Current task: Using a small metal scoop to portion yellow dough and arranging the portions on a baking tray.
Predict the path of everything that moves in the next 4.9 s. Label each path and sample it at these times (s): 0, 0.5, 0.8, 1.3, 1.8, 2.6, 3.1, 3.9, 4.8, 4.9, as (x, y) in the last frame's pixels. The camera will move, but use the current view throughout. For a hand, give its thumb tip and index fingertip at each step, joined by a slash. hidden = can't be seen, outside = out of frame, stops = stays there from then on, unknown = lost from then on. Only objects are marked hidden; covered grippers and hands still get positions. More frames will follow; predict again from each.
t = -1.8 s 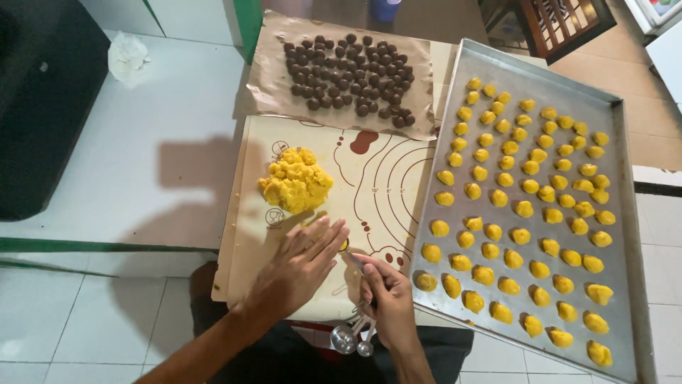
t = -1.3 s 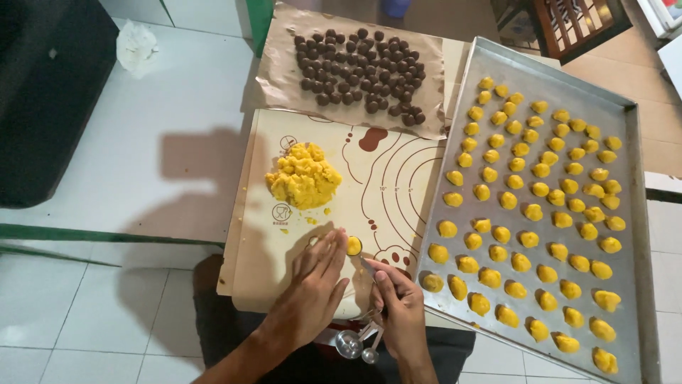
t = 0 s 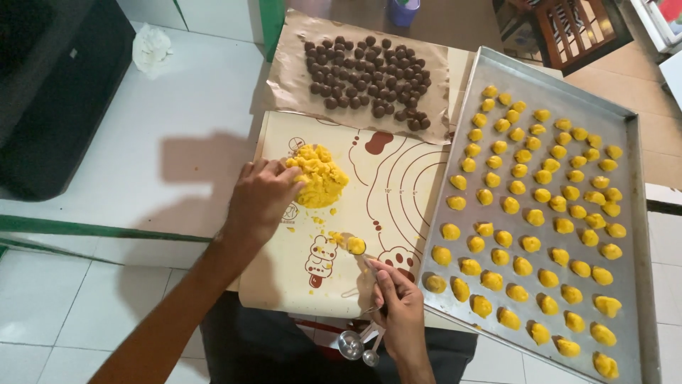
metal measuring spoon set: (368, 263) (371, 265) (369, 270) (372, 262) (372, 263) (369, 260) (366, 267) (397, 264) (384, 271) (379, 267)
yellow dough portion: (355, 245) (360, 247) (358, 252) (361, 243) (360, 241) (358, 238) (348, 247) (387, 242) (373, 250) (369, 246)
left hand: (301, 188)/(299, 171) (352, 253)/(365, 229) (340, 264)/(363, 237) (349, 258)/(354, 236) (336, 257)/(377, 235) (341, 265)/(349, 215) (357, 265)/(365, 250) (355, 251)/(356, 234) (369, 279)/(369, 235) (365, 272)/(365, 230)
right hand: (379, 270)/(367, 258) (381, 269)/(367, 259) (379, 273)/(365, 263) (384, 272)/(372, 257) (381, 272)/(368, 259) (380, 267)/(368, 254) (379, 272)/(364, 262) (408, 275)/(398, 259) (393, 280)/(381, 264) (389, 276)/(376, 262)

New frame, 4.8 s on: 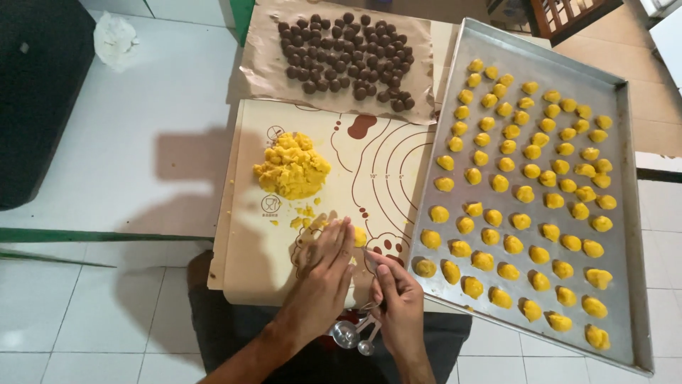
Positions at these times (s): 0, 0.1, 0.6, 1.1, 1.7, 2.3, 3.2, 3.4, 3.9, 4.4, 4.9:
metal measuring spoon set: (371, 257) (366, 254) (342, 242) (337, 246) (339, 248) (337, 249) stops
yellow dough portion: (358, 237) (354, 234) (327, 222) (323, 232) (320, 232) (319, 235) stops
left hand: (356, 266)/(352, 222) (351, 260)/(348, 217) (323, 242)/(326, 202) (321, 245)/(331, 217) (318, 252)/(315, 212) (328, 252)/(326, 215) (321, 251)/(326, 224) (318, 249)/(326, 236) (312, 248)/(322, 235) (317, 249)/(322, 241) (313, 250)/(326, 231)
right hand: (380, 266)/(368, 251) (376, 262)/(363, 249) (352, 247)/(337, 237) (349, 249)/(333, 243) (349, 249)/(335, 244) (348, 250)/(333, 246) (345, 252)/(330, 248) stops

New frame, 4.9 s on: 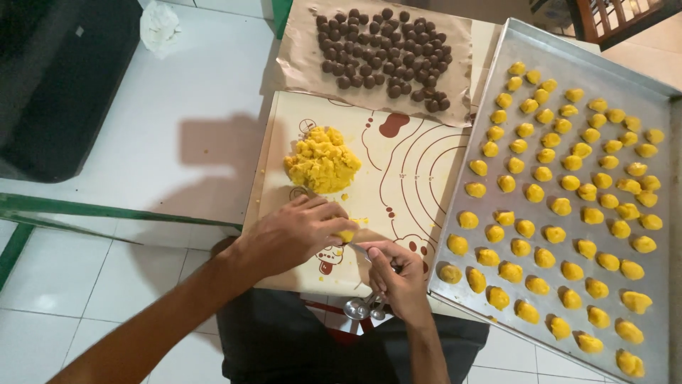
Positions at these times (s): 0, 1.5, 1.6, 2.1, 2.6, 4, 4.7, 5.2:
metal measuring spoon set: (361, 250) (388, 261) (410, 279) (503, 330) (561, 355) hidden hidden (461, 297)
yellow dough portion: (345, 234) (370, 248) (395, 266) (495, 313) (555, 331) (648, 117) stops
left hand: (342, 245)/(355, 228) (374, 258)/(381, 242) (397, 280)/(412, 258) (501, 329)/(516, 316) (560, 343)/(585, 333) (630, 128)/(653, 116) (635, 125)/(649, 125) (434, 239)/(437, 231)
right hand: (371, 251)/(357, 248) (400, 262)/(382, 260) (424, 280)/(404, 276) (521, 334)/(495, 327) (577, 361)/(551, 348) unknown

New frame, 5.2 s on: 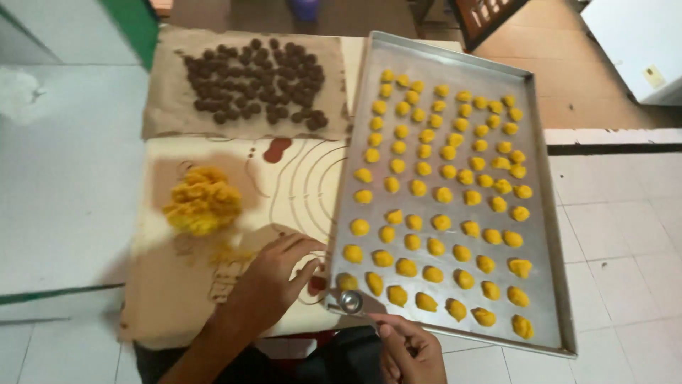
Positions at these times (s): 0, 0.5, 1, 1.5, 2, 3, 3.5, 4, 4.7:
metal measuring spoon set: (367, 314) (285, 287) (271, 270) (271, 270) (269, 268) (268, 272) (272, 268) stops
yellow dough portion: hidden hidden hidden hidden (191, 222) (244, 255) (251, 252) (257, 252) (265, 253)
left hand: (320, 263)/(327, 254) (229, 285)/(235, 264) (231, 223)/(201, 187) (212, 223)/(198, 196) (203, 230)/(199, 211) (240, 269)/(243, 244) (232, 259)/(234, 240) (239, 273)/(268, 237) (246, 273)/(263, 241)
right hand: (382, 324)/(368, 314) (295, 294)/(286, 284) (278, 276)/(269, 265) (279, 274)/(269, 263) (278, 275)/(269, 263) (276, 274)/(267, 263) (279, 272)/(272, 258) stops

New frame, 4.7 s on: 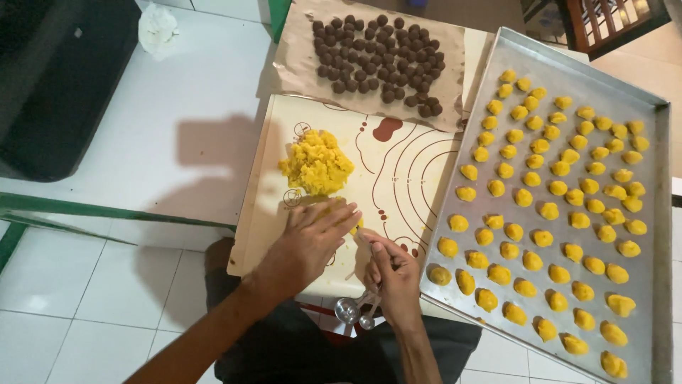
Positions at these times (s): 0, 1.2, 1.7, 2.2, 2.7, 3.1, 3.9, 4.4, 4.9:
yellow dough portion: (357, 224) hidden (353, 227) (344, 231) (351, 227) (351, 225) (349, 238) (347, 230) (348, 227)
left hand: (337, 240)/(357, 212) (356, 244)/(356, 239) (346, 238)/(361, 217) (358, 239)/(359, 226) (342, 242)/(346, 214) (324, 220)/(326, 204) (368, 246)/(363, 228) (351, 217)/(350, 223) (346, 232)/(357, 206)
right hand: (375, 244)/(360, 232) (368, 248)/(355, 240) (375, 248)/(361, 238) (373, 253)/(359, 245) (380, 249)/(365, 241) (379, 248)/(365, 239) (369, 253)/(358, 248) (372, 250)/(359, 242) (374, 248)/(360, 240)

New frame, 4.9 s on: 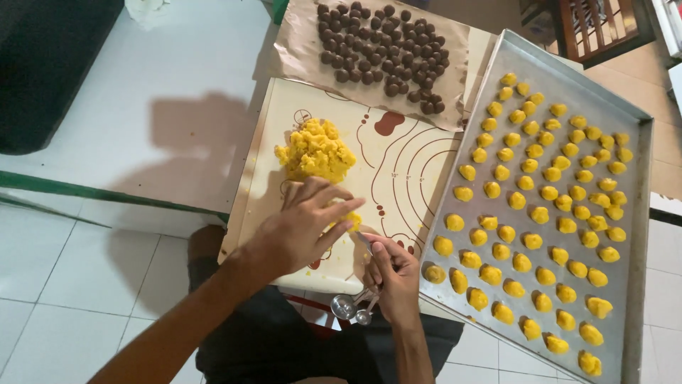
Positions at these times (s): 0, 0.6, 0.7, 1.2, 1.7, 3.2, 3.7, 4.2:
left hand: (350, 227)/(361, 201) (350, 246)/(369, 230) (352, 240)/(369, 229) (340, 238)/(354, 202) (353, 238)/(360, 198) (344, 238)/(359, 222) (331, 225)/(355, 213) (355, 232)/(369, 220)

